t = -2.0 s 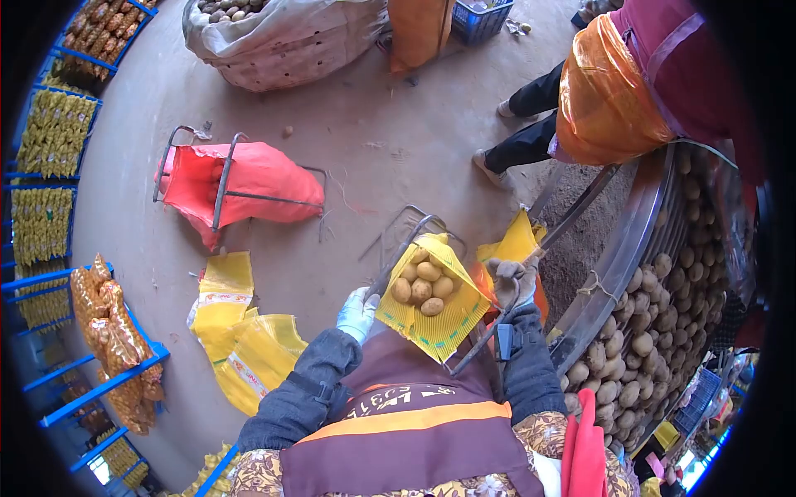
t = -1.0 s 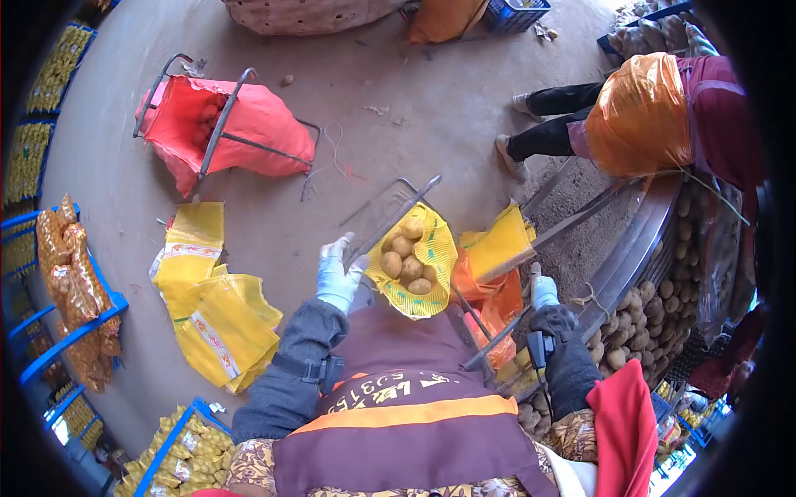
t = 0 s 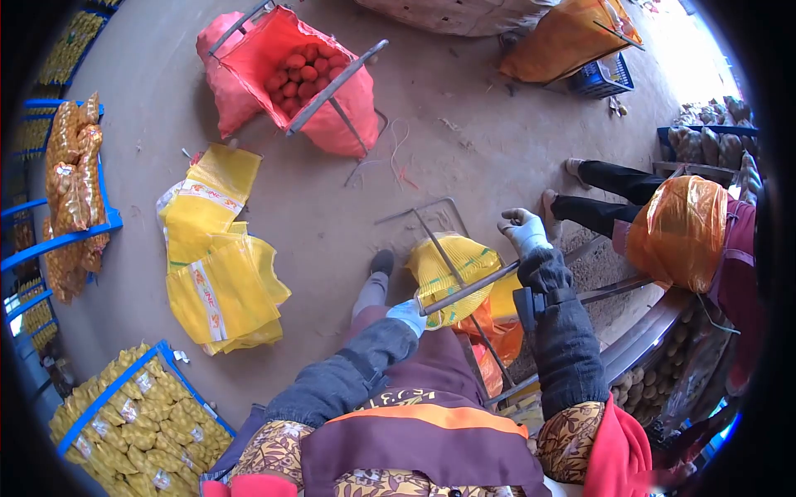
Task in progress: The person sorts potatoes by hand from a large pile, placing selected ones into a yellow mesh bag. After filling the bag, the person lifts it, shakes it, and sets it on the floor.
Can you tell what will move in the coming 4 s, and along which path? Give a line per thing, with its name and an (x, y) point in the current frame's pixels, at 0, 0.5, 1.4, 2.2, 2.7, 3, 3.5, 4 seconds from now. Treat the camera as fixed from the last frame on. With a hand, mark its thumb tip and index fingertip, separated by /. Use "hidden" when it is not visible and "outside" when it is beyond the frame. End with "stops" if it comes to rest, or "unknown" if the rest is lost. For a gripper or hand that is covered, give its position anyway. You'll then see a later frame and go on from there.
yellow mesh bag filled with potatoes: (450, 276) (458, 283) (449, 292) (387, 320) (385, 310) (381, 305) (352, 315) (357, 308)
left hand: (424, 307)/(422, 303) (426, 335)/(433, 320) (397, 342)/(402, 329) (324, 355)/(324, 348) (340, 362)/(335, 355) (350, 356)/(345, 348) (277, 318)/(269, 310) (276, 291)/(262, 281)
right hand: (498, 225)/(502, 217) (535, 243)/(549, 228) (482, 277)/(478, 274) (427, 340)/(427, 329) (534, 301)/(542, 293) (517, 301)/(524, 290) (367, 353)/(367, 324) (378, 342)/(370, 319)

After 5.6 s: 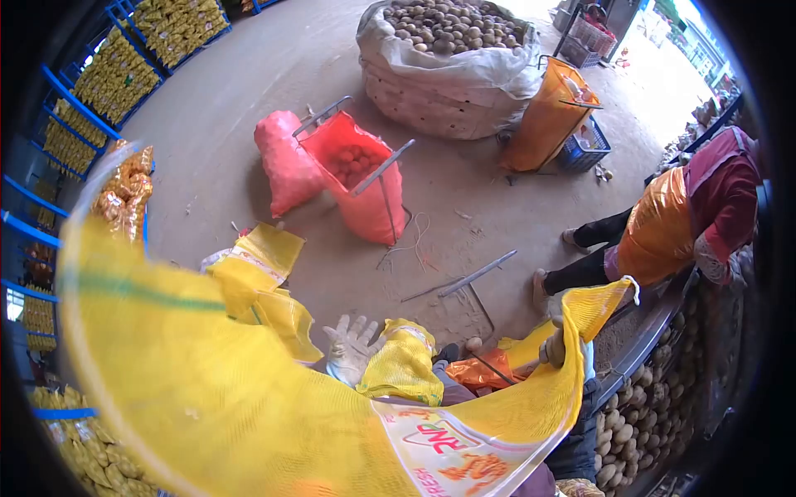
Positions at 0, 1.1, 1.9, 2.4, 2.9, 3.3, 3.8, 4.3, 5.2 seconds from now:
empty yellow mesh bag with green stripe: (298, 416) (510, 351) (557, 350) (466, 377) (461, 355) (481, 323) (431, 334) (442, 332) (450, 378)
left hand: (323, 329)/(342, 318) (485, 412)/(494, 348) (514, 360)/(507, 363) (482, 364)/(485, 363) (453, 347)/(449, 324) (462, 333)/(462, 320) (461, 303)/(457, 309) (482, 323)/(471, 322) (465, 356)/(466, 348)
right hand: (580, 340)/(560, 326) (618, 307)/(603, 295) (682, 299)/(675, 283) (493, 395)/(489, 355) (524, 331)/(521, 327) (523, 301)/(517, 296) (474, 349)/(477, 321) (497, 336)/(494, 318) (482, 370)/(487, 360)

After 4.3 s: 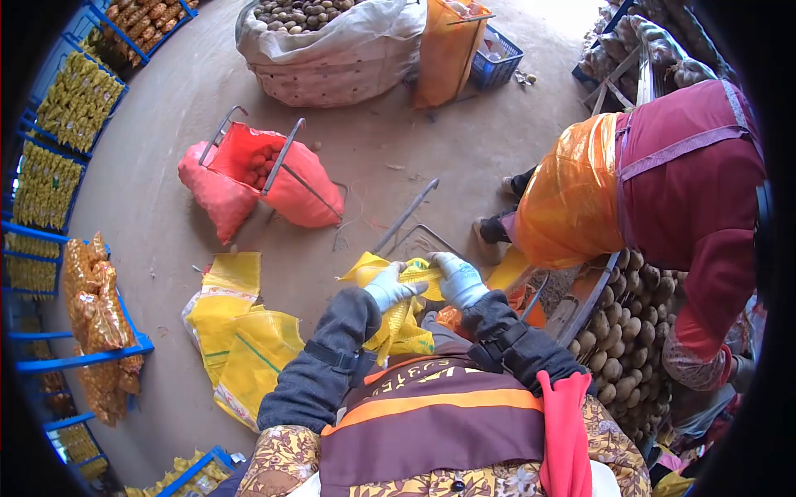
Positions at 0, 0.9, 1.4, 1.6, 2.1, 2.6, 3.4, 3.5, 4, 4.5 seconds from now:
empty yellow mesh bag with green stripe: (396, 288) (425, 330) (435, 337) (435, 340) (448, 315) (435, 330) (439, 285) (440, 279) (434, 266) (431, 270)
left hand: (416, 268)/(410, 270) (415, 305)/(416, 297) (429, 317)/(418, 311) (434, 308)/(429, 318) (414, 341)/(407, 341) (429, 302)/(417, 267) (393, 289)/(394, 277) (388, 293)/(389, 280) (394, 286)/(392, 273) (382, 290)/(378, 289)
right hand: (439, 275)/(428, 257) (437, 313)/(441, 301) (429, 314)/(438, 304) (424, 325)/(431, 313) (481, 254)/(487, 265) (422, 282)/(441, 280) (482, 242)/(475, 236) (478, 236)/(473, 235) (469, 212)/(469, 206) (449, 230)/(448, 218)

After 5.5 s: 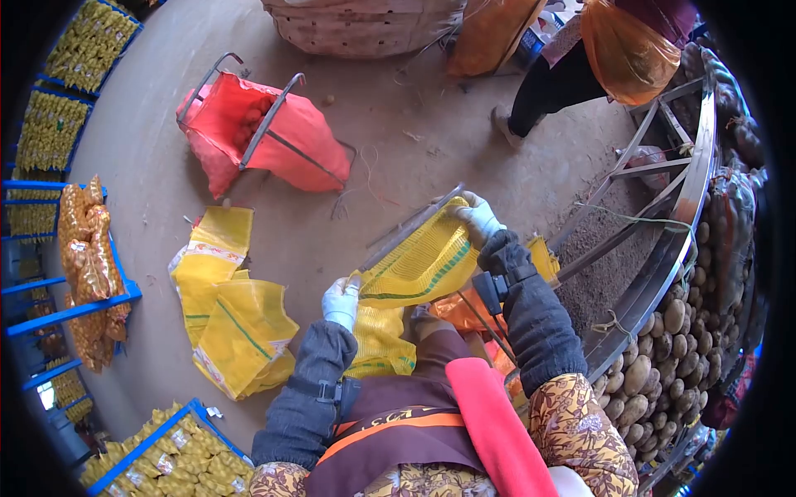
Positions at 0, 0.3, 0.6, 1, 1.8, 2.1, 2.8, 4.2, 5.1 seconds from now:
empty yellow mesh bag with green stripe: (420, 263) (422, 262) (430, 280) (448, 282) (474, 297) (473, 297) (477, 302) (466, 304) (472, 315)
left hand: (356, 275)/(356, 281) (362, 286)/(352, 278) (392, 321)/(390, 301) (449, 356)/(441, 329) (466, 379)/(467, 341) (470, 384)/(466, 351) (487, 396)/(476, 343) (470, 386)/(468, 346) (471, 376)/(466, 362)
right hand: (448, 206)/(444, 197) (451, 223)/(448, 211) (486, 259)/(462, 242) (524, 316)/(512, 291) (542, 342)/(521, 329) (550, 336)/(522, 318) (533, 335)/(524, 312) (530, 321)/(516, 306) (525, 315)/(519, 310)

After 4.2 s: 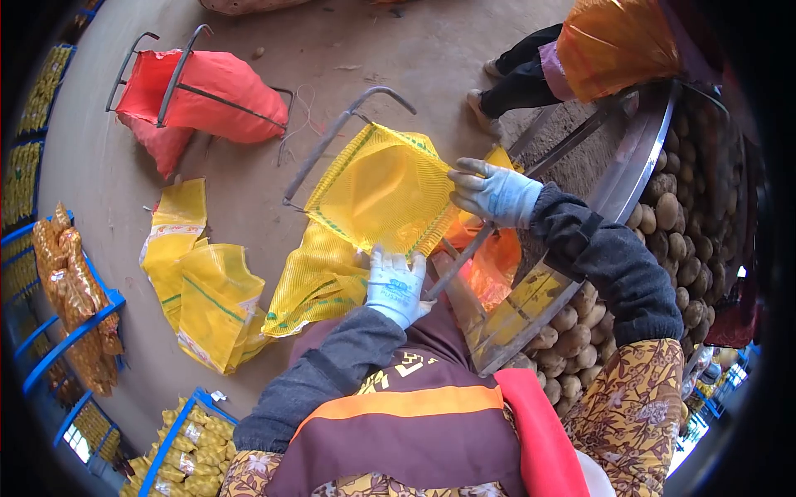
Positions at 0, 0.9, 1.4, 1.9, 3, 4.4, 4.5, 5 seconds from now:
yellow mesh bag filled with potatoes: (317, 281) (317, 281) (317, 281) (317, 281) (317, 281) (326, 264) (323, 259) (316, 240)
empty yellow mesh bag with green stripe: (382, 193) (390, 206) (394, 205) (392, 207) (393, 212) (402, 208) stops
left hand: (428, 305)/(414, 255) (426, 292)/(416, 276) (418, 285)/(418, 272) (413, 289)/(410, 271) (395, 303)/(405, 282) (278, 289)/(272, 275) (271, 271)/(268, 262) (269, 244)/(269, 240)
right hand: (483, 215)/(460, 198) (475, 208)/(465, 202) (478, 203)/(473, 198) (475, 209)/(464, 201) (472, 218)/(469, 212) (420, 269)/(403, 249) (343, 316)/(329, 300) unknown

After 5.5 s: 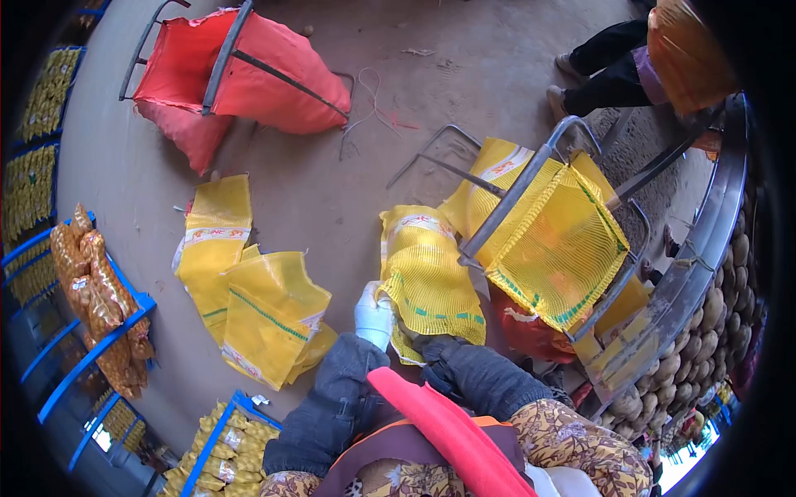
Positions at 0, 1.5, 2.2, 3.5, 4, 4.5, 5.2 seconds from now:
yellow mesh bag filled with potatoes: (428, 276) (433, 299) (443, 285) (445, 302) (442, 298) (445, 312) (422, 428)
handful of potatoes: hidden (480, 357) hidden (485, 202) (485, 202) (485, 202) hidden
pair of potatoes: hidden hidden hidden (453, 319) (618, 268) hidden hidden
left hand: (384, 292)/(387, 283) (387, 286)/(388, 282) (389, 277)/(392, 271) (389, 271)/(387, 261) (382, 269)/(376, 257) (392, 318)/(392, 298) (373, 388)/(375, 385)

